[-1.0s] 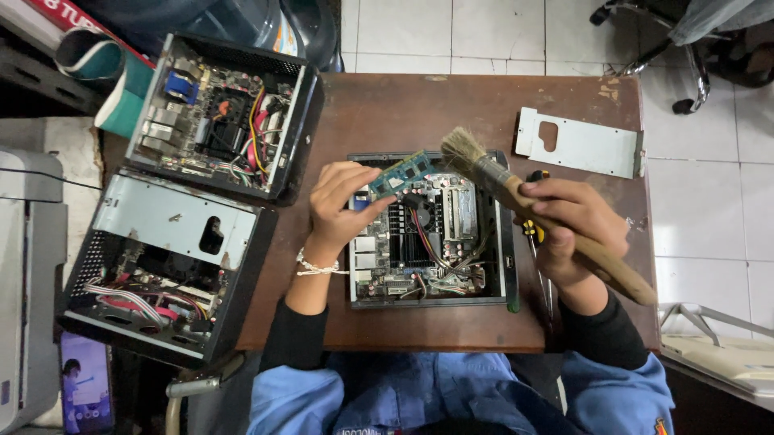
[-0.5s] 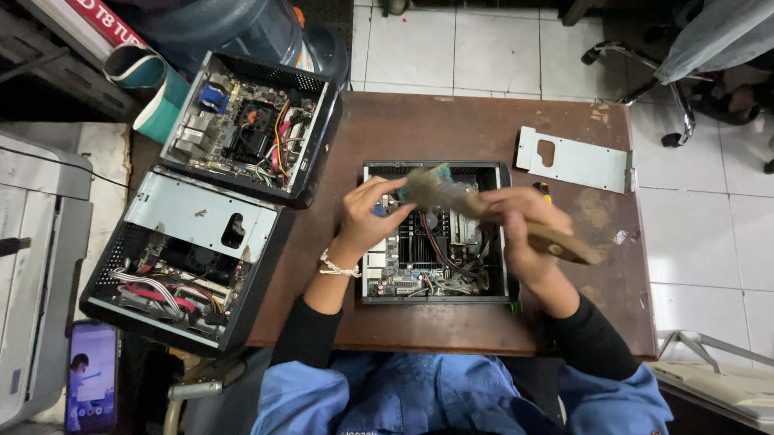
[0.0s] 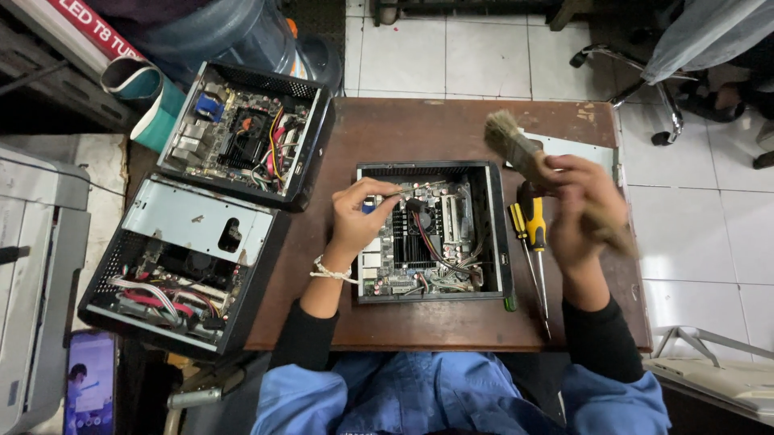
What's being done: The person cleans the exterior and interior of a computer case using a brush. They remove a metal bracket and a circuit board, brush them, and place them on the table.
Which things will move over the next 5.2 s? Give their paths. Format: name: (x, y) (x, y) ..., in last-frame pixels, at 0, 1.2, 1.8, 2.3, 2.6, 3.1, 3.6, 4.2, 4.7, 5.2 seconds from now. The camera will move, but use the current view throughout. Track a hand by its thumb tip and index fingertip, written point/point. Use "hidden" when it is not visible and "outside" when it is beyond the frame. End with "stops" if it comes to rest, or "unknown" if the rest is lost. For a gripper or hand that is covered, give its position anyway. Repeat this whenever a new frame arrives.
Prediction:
wooden-handled paintbrush: (556, 182) (507, 206) (480, 244) (538, 233) (508, 216) (669, 155) (622, 113) (620, 128) (723, 192) (585, 260)
green RAM circuit board: (405, 193) (436, 210) (427, 187) (429, 193) (436, 197) (690, 90) (660, 26) (653, 47) (676, 137) (532, 269)
left hand: (402, 194)/(400, 188) (417, 216)/(420, 227) (408, 205)/(409, 220) (412, 205)/(411, 223) (414, 208)/(412, 223) (516, 336)/(521, 299) (531, 330)/(541, 324) (547, 340)/(551, 330) (512, 381)/(509, 381) (514, 300)/(516, 259)
right hand: (557, 185)/(550, 183) (481, 237)/(468, 192) (488, 247)/(468, 240) (533, 225)/(519, 219) (490, 213)/(487, 178) (708, 118)/(713, 108) (657, 67)/(652, 71) (651, 82)/(650, 100) (709, 157)/(712, 156) (564, 266)/(561, 259)

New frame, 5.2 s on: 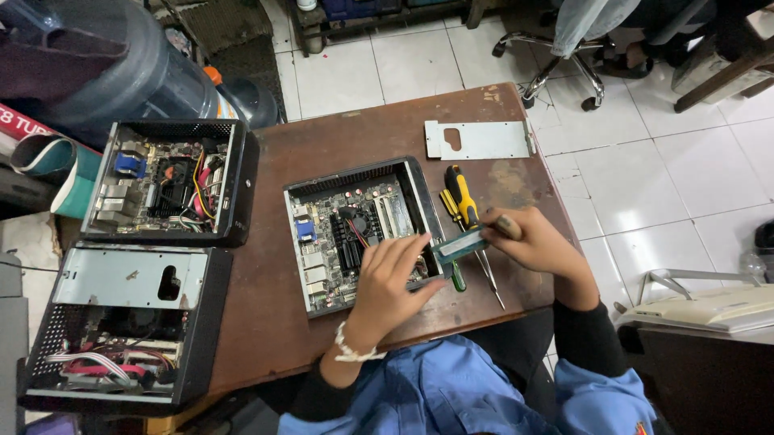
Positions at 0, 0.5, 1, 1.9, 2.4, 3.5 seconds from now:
wooden-handled paintbrush: (503, 226) (527, 233) (630, 200) (531, 125) (567, 120) (629, 144)
green RAM circuit board: (461, 245) (477, 250) (570, 181) (508, 151) (491, 130) (470, 152)
left hand: (445, 278)/(436, 239) (478, 265)/(465, 250) (447, 242)/(435, 261) (512, 241)/(523, 231) (502, 135)/(492, 131) (475, 149)/(472, 137)
right hand: (487, 236)/(483, 230) (497, 235)/(490, 235) (594, 175)/(589, 165) (516, 136)/(511, 130) (560, 93)/(563, 105) (617, 131)/(610, 151)

